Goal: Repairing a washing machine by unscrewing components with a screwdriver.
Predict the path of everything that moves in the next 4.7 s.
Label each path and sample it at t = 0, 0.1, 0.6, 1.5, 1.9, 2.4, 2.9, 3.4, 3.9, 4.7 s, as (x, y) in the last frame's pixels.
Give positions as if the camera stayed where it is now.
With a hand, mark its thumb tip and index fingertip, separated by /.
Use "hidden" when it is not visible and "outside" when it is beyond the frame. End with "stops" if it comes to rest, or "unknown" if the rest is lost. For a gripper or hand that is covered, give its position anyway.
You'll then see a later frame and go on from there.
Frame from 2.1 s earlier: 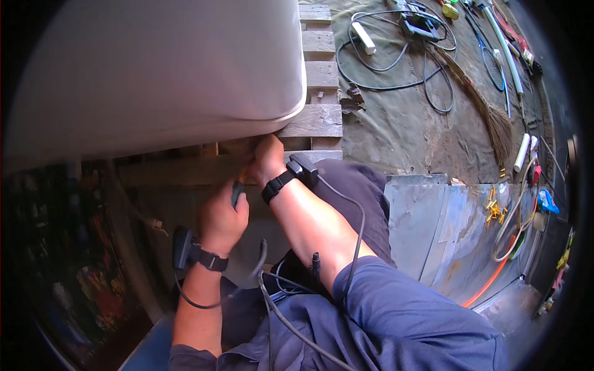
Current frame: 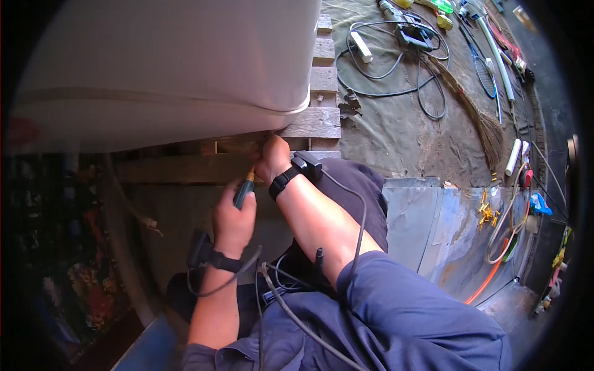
left hand: (251, 194)/(247, 182) (247, 193)/(248, 184) (238, 194)/(243, 192) (253, 195)/(249, 186) (244, 192)/(236, 184) (242, 199)/(238, 193) (244, 194)/(244, 188) (246, 190)/(250, 187) (241, 190)/(246, 187) (250, 191)/(243, 178)
right hand: (267, 134)/(261, 134) (266, 135)/(260, 134) (259, 135)/(257, 133) (266, 131)/(261, 135) (261, 130)/(258, 132) (266, 131)/(259, 133) (269, 130)/(263, 131) (322, 88)/(314, 90) (295, 78)/(284, 86) (297, 80)/(285, 85)

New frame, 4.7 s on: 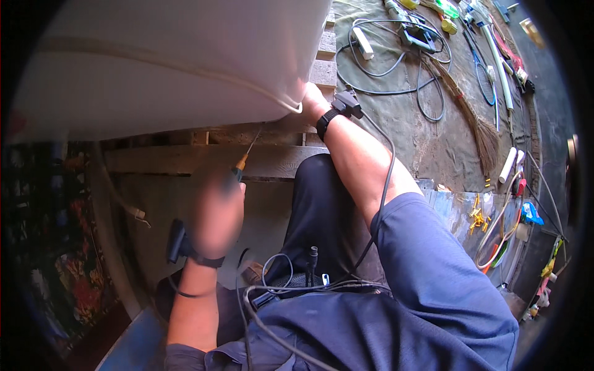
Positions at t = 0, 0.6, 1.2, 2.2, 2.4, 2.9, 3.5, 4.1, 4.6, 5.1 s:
green and orange screwdriver: (239, 169) (242, 172) (262, 170) (249, 174) (244, 178) (239, 173) (244, 174) (244, 166) (249, 160) (241, 165)
left hand: (241, 184)/(235, 171) (239, 183)/(235, 178) (242, 181)/(248, 181) (248, 185)/(243, 178) (251, 191)/(242, 180) (243, 189)/(236, 176) (247, 187)/(240, 173) (239, 181)/(241, 178) (242, 176)/(245, 174) (229, 186)/(233, 183)
right hand: (296, 72)/(284, 76) (293, 77)/(287, 80) (301, 82)/(296, 79) (294, 82)/(291, 84) (289, 82)/(286, 84) (287, 84)/(285, 86) (292, 81)/(289, 83) (286, 76)/(278, 79) (295, 66)/(285, 71) (291, 74)/(283, 82)

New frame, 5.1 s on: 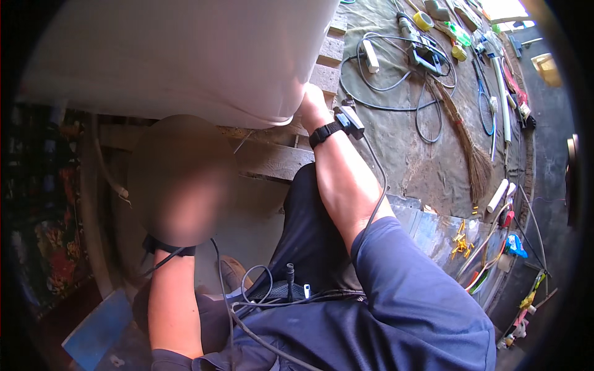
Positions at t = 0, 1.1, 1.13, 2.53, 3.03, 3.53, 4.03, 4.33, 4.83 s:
green and orange screwdriver: (231, 157) (225, 191) (227, 189) (173, 184) (210, 187) (234, 187) (226, 185) (222, 182) (221, 184)
left hand: (216, 176)/(220, 173) (226, 180)/(229, 177) (229, 177)/(232, 174) (189, 192)/(193, 189) (223, 193)/(225, 192) (239, 209)/(226, 189) (231, 207)/(219, 186) (218, 204)/(215, 184) (215, 205)/(216, 184)
right hand: (294, 76)/(285, 82) (294, 82)/(286, 84) (292, 84)/(286, 84) (284, 113)/(277, 123) (285, 123)/(273, 127) (252, 144)/(245, 140) (250, 140)/(245, 135) stops

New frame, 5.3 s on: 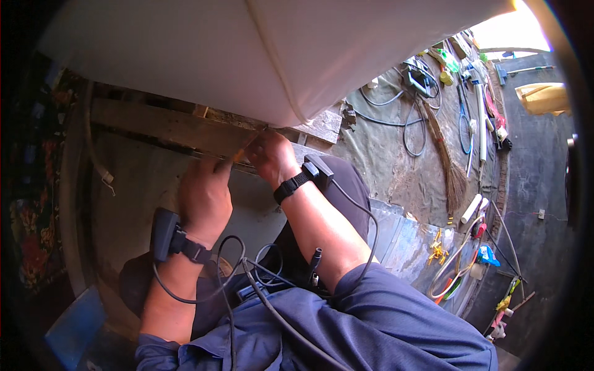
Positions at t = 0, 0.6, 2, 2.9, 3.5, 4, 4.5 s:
left hand: (222, 178)/(232, 157) (227, 180)/(215, 167) (216, 184)/(217, 181) (209, 180)/(211, 179) (208, 181)/(211, 180) (206, 181)/(207, 179) (207, 182)/(211, 185)

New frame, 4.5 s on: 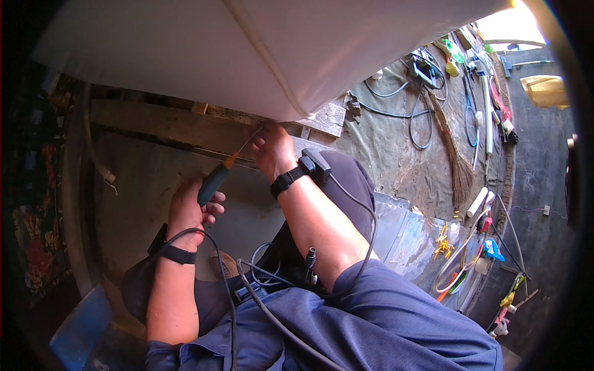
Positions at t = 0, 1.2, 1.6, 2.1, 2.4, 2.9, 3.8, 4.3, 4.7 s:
green and orange screwdriver: (226, 167) (225, 168) (224, 169) (224, 169) (223, 170) (226, 170) (221, 171) (202, 168) (204, 168)
left hand: (206, 181)/(211, 183) (211, 187)/(211, 182) (207, 183)/(211, 182) (208, 183)/(209, 183) (206, 182)/(205, 179) (212, 188)/(215, 188) (194, 182)/(206, 191) (175, 176)/(187, 186) (176, 176)/(187, 185)

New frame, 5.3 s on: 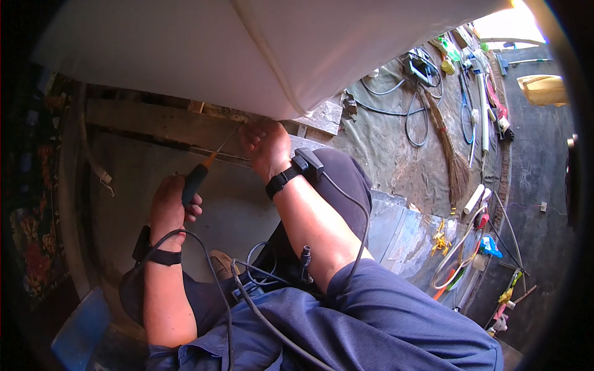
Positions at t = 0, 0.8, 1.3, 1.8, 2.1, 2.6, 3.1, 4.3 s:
green and orange screwdriver: (205, 166) (207, 166) (208, 165) (209, 165) (211, 165) (211, 164) (296, 168) (322, 127)
left hand: (178, 175)/(188, 182) (182, 174)/(190, 182) (184, 173)/(192, 181) (184, 172)/(192, 183) (185, 172)/(194, 183) (186, 173)/(195, 183) (233, 176)/(230, 180) (258, 116)/(254, 124)
right hand: (268, 121)/(255, 119) (267, 119)/(257, 119) (264, 120)/(254, 120) (266, 120)/(257, 121) (267, 120)/(258, 121) (266, 122)/(256, 125) (324, 122)/(310, 126) (315, 96)/(316, 100)

